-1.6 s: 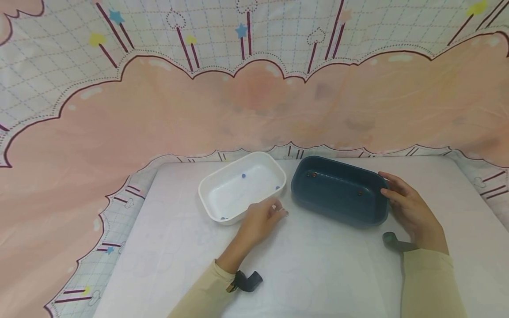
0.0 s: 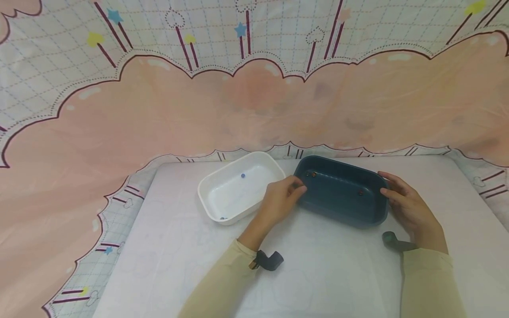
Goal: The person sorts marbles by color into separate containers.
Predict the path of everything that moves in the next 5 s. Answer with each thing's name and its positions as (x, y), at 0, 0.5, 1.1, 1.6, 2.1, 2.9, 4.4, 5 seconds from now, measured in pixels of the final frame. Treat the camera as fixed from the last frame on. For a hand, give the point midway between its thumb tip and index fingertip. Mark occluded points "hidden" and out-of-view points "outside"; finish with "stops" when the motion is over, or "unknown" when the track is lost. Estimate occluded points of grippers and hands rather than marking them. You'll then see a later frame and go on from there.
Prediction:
amber glass marble: (304, 185) (306, 184) (306, 184) (312, 183) (319, 181) stops
left hand: (300, 187) (301, 186) (301, 185) (299, 185) (293, 189) (282, 204) (273, 217) (274, 220)

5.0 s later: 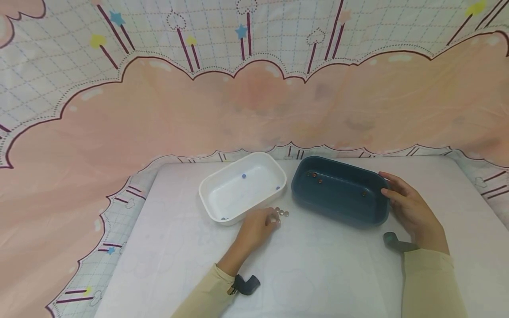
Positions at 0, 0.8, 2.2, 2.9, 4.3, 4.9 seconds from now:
amber glass marble: (278, 219) (280, 219) (290, 198) (296, 191) (307, 187) (307, 186)
left hand: (275, 220) (276, 221) (286, 198) (292, 192) (302, 187) (302, 186)

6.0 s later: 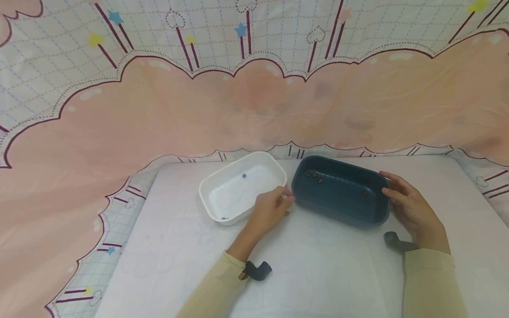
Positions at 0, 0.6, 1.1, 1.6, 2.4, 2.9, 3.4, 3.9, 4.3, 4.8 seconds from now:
left hand: (288, 198) (279, 205) (274, 209) (273, 212) (270, 213) (269, 216) (268, 220) stops

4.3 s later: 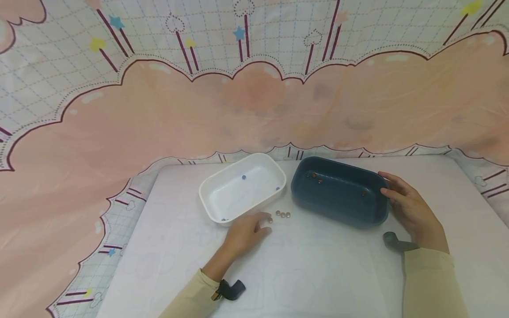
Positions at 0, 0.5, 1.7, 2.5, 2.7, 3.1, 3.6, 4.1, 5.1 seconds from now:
amber glass marble: (270, 221) (270, 221) (272, 220) (273, 219) (274, 217) (280, 208) (291, 190) (299, 183) (302, 182)
left hand: (265, 221) (265, 222) (266, 220) (268, 219) (269, 217) (275, 208) (287, 192) (294, 185) (297, 182)

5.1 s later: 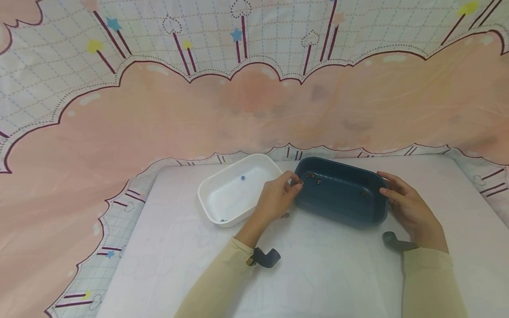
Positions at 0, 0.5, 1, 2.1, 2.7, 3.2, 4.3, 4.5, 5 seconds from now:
left hand: (296, 183) (296, 183) (292, 183) (283, 208) (282, 212) stops

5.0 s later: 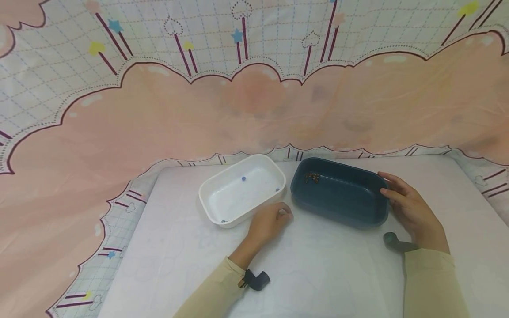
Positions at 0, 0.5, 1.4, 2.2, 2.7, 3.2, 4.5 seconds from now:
amber glass marble: (290, 213) (292, 210) (293, 200) (299, 194) (302, 190) (302, 189) (310, 193)
left hand: (286, 214) (287, 210) (289, 201) (294, 195) (297, 191) (298, 189) (289, 196)

